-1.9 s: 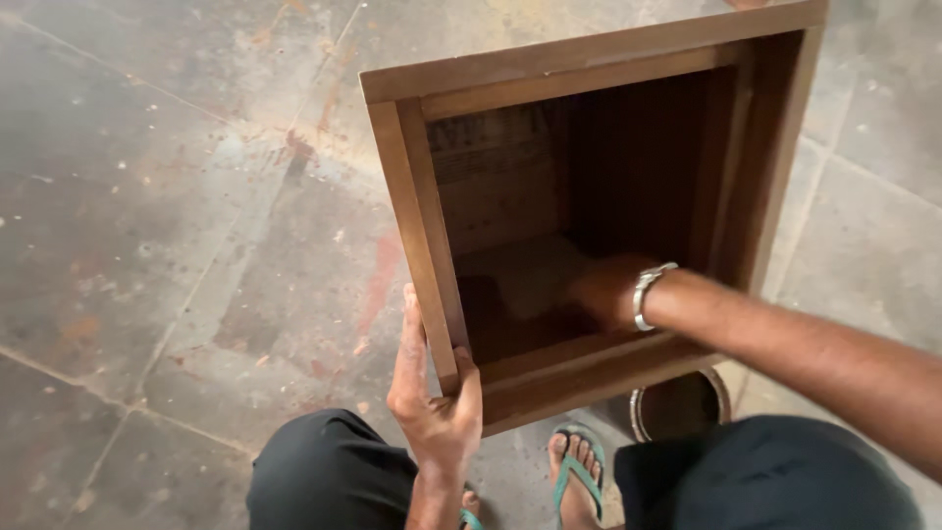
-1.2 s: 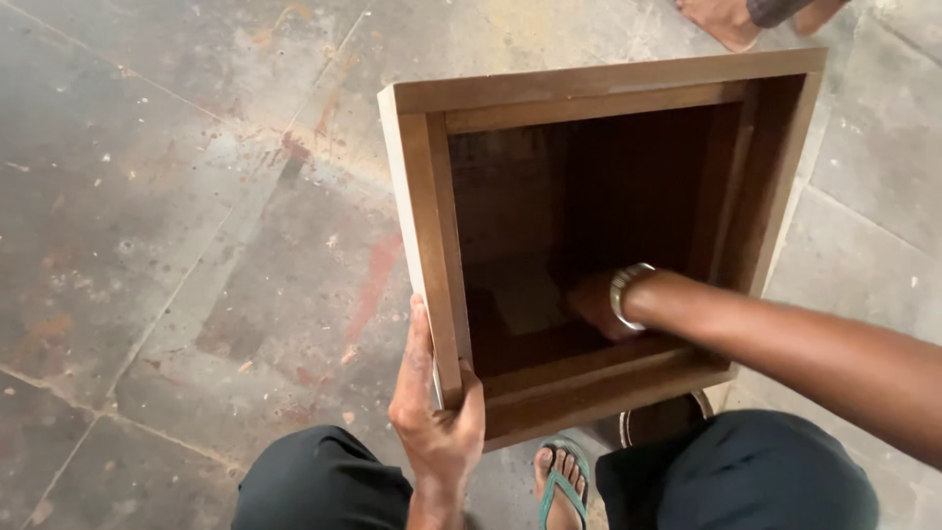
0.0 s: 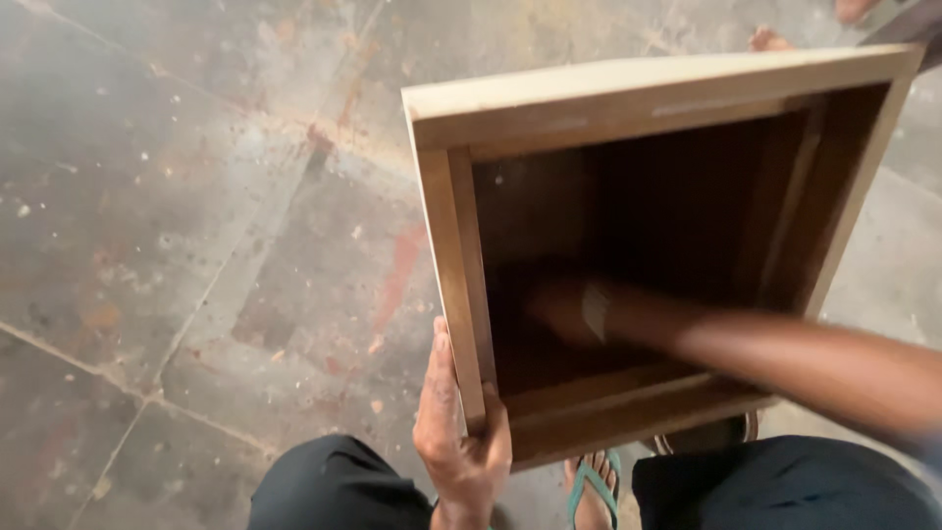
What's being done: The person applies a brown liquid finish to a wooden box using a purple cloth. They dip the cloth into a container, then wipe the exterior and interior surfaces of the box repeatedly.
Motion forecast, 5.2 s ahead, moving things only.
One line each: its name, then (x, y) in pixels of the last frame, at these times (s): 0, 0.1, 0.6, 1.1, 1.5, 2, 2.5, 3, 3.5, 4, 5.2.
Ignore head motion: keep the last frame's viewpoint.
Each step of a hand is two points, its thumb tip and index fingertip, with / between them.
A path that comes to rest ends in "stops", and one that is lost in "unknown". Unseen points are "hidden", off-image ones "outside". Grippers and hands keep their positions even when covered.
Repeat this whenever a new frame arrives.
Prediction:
wooden box: (640, 250) (643, 242) (604, 264) (609, 276) (612, 275) (605, 266) (601, 244) (590, 234) (607, 220) (603, 228) (593, 218)
left hand: (476, 397)/(438, 333) (480, 393)/(443, 331) (474, 394)/(440, 346) (462, 403)/(433, 354) (461, 403)/(433, 350) (457, 397)/(425, 345) (458, 374)/(428, 318) (459, 361)/(427, 313) (462, 351)/(426, 301) (461, 356)/(427, 305) (459, 346)/(421, 292)
right hand: (547, 329)/(524, 325) (586, 366)/(554, 365) unknown

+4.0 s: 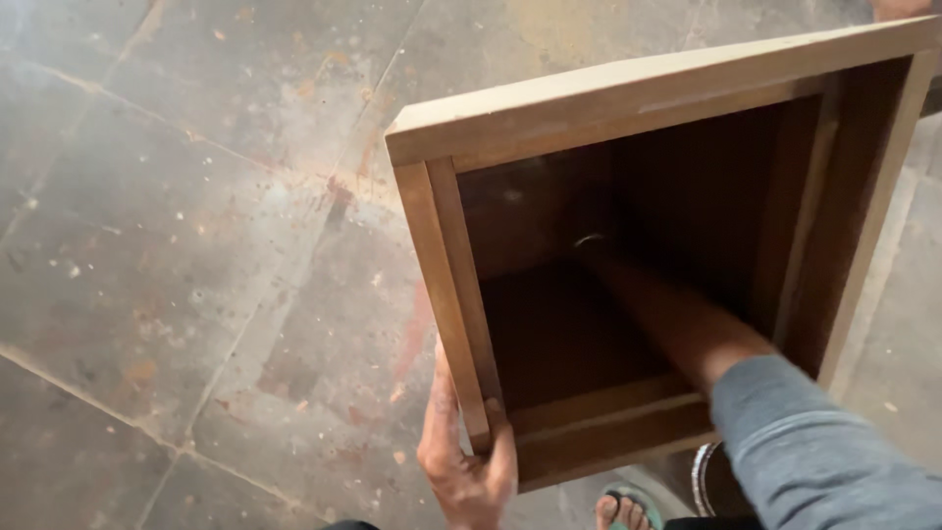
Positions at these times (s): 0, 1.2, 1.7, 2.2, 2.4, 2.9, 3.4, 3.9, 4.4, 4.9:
wooden box: (648, 250) (632, 239) (581, 149) (556, 185) (543, 166) (547, 159) stops
purple striped cloth: hidden hidden (655, 193) (876, 334) (860, 454) (725, 455) (742, 475) (774, 483) outside (779, 483)
left hand: (486, 407)/(444, 350) (485, 395)/(437, 335) (468, 305)/(407, 222) (447, 260)/(397, 199) (432, 245)/(377, 175) (640, 321)/(665, 255) (825, 490)/(817, 433) outside outside outside

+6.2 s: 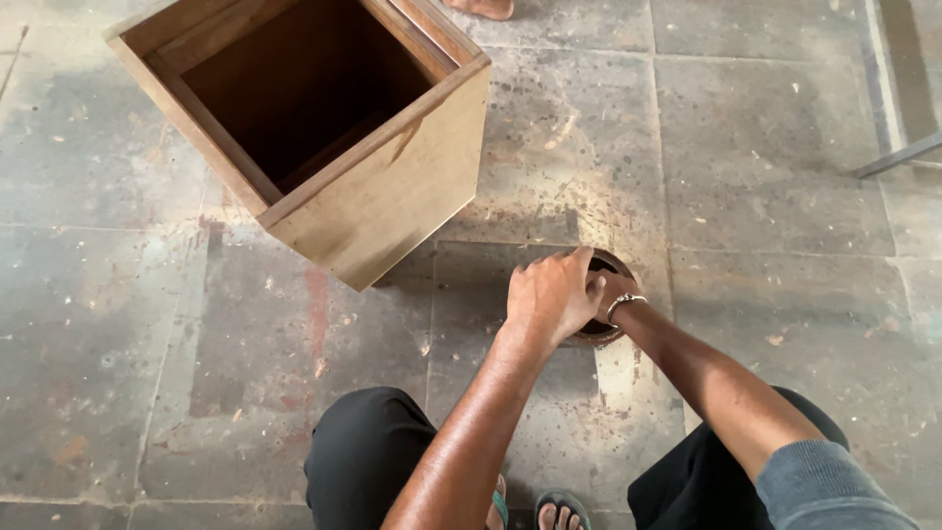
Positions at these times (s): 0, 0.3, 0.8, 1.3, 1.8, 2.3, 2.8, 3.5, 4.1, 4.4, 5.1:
purple striped cloth: hidden hidden (629, 288) (586, 318) (625, 267) (598, 235) (594, 229) (555, 254) (567, 229) (563, 215) (479, 249)
left hand: (600, 280)/(581, 268) (599, 280)/(581, 266) (596, 282)/(580, 267) (595, 269)/(579, 253) (628, 292)/(610, 257) (574, 239)/(577, 232) (564, 218)/(561, 230) (564, 192)/(569, 174) (538, 198)/(546, 204) (535, 175)/(535, 186) (425, 159)/(435, 166)
right hand: (570, 293)/(575, 290) (560, 284)/(562, 282) (606, 272)/(609, 266) (566, 298)/(567, 288) (651, 261)/(634, 254) (655, 241)/(651, 235) (622, 238)/(625, 235) (564, 262)/(559, 243) (621, 168)/(613, 169) (616, 163)/(603, 164) (586, 209)/(570, 223)

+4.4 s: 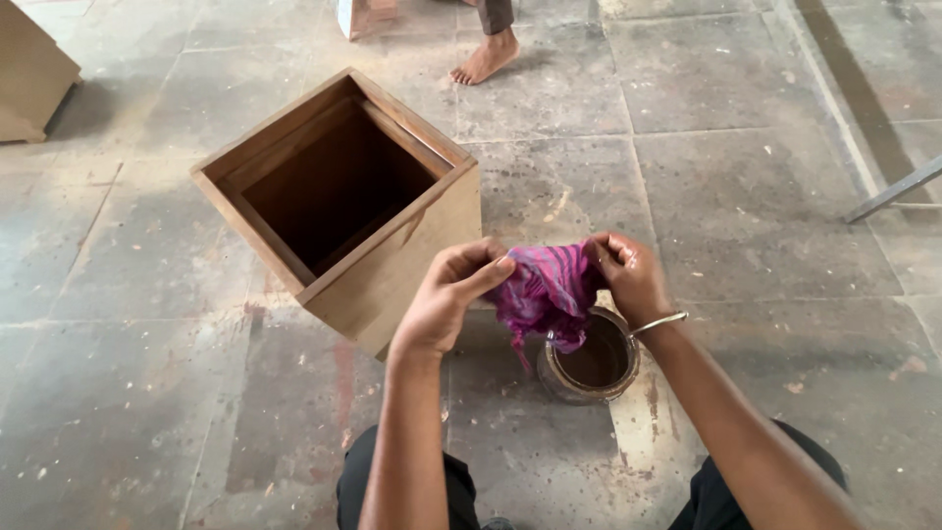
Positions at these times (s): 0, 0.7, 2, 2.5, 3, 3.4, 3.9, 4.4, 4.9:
purple striped cloth: (545, 291) (476, 324) (482, 302) (519, 329) (534, 309) (533, 328) (542, 322) (553, 311) (550, 309)
left hand: (510, 264)/(513, 272) (424, 257)/(433, 261) (419, 316)/(492, 295) (490, 282)/(525, 289) (452, 304)/(480, 309) (515, 303)/(523, 299) (526, 308)/(527, 305) (527, 306)/(501, 294) (522, 309)/(500, 300)
right hand: (590, 245)/(580, 246) (571, 284)/(559, 297) (467, 308)/(464, 203) (577, 313)/(510, 320) (524, 262)/(511, 257) (562, 306)/(565, 267) (560, 287)/(543, 277) (557, 300)/(554, 282) (554, 301)/(548, 296)

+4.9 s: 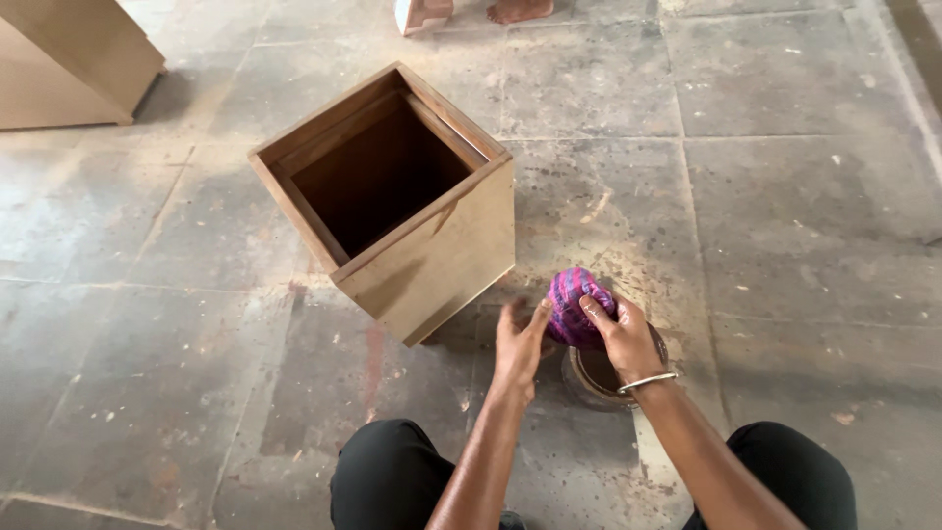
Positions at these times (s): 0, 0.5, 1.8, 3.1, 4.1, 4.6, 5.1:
wooden box: (395, 202) (395, 202) (395, 202) (395, 202) (408, 216) (395, 224) (395, 217)
purple striped cloth: (577, 306) (628, 291) (631, 355) hidden (656, 365) (671, 355) (503, 143)
left hand: (549, 304)/(528, 295) (600, 288)/(558, 275) (580, 320)/(579, 319) (497, 263)/(504, 242) (448, 268)/(424, 233) (378, 201)/(364, 201) (370, 157)/(348, 187)
right hand: (581, 298)/(577, 293) (643, 285)/(623, 278) (622, 350)/(616, 347) (595, 360)/(591, 358) (648, 369)/(648, 362) (674, 339)/(656, 327) (510, 159)/(504, 123)

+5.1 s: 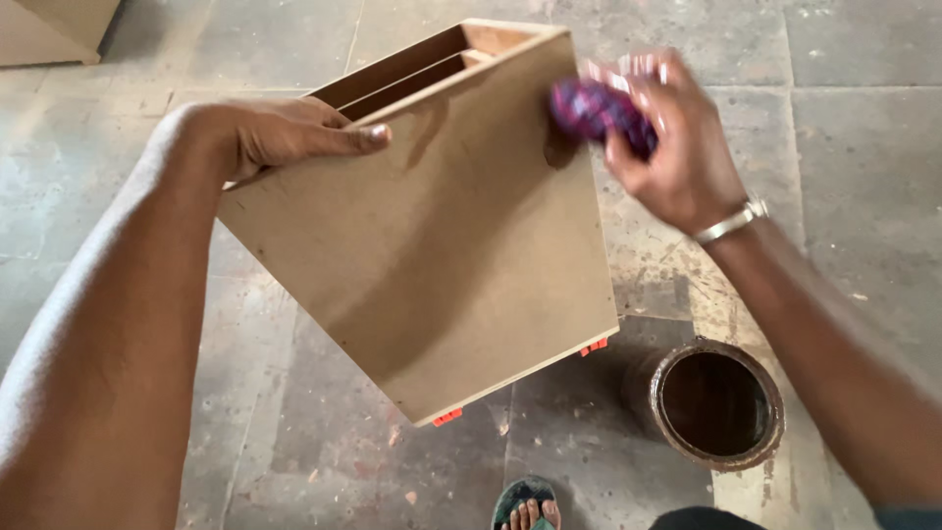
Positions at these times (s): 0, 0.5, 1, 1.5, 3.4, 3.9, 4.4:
wooden box: (427, 221) (427, 213) (429, 215) (431, 224) hidden hidden (437, 270)
purple striped cloth: (601, 115) (569, 198) (586, 240) (570, 223) (427, 416) (712, 419) (748, 420)
left hand: (392, 141)/(359, 177) (418, 98)/(352, 121) (414, 69)/(359, 100) (410, 66)/(359, 96) unknown
right hand: (609, 141)/(606, 83) (596, 210)/(555, 180) (606, 247)/(559, 230) (599, 226)/(566, 211) (460, 417)/(440, 411) (718, 423)/(709, 403) (754, 418)/(726, 391)

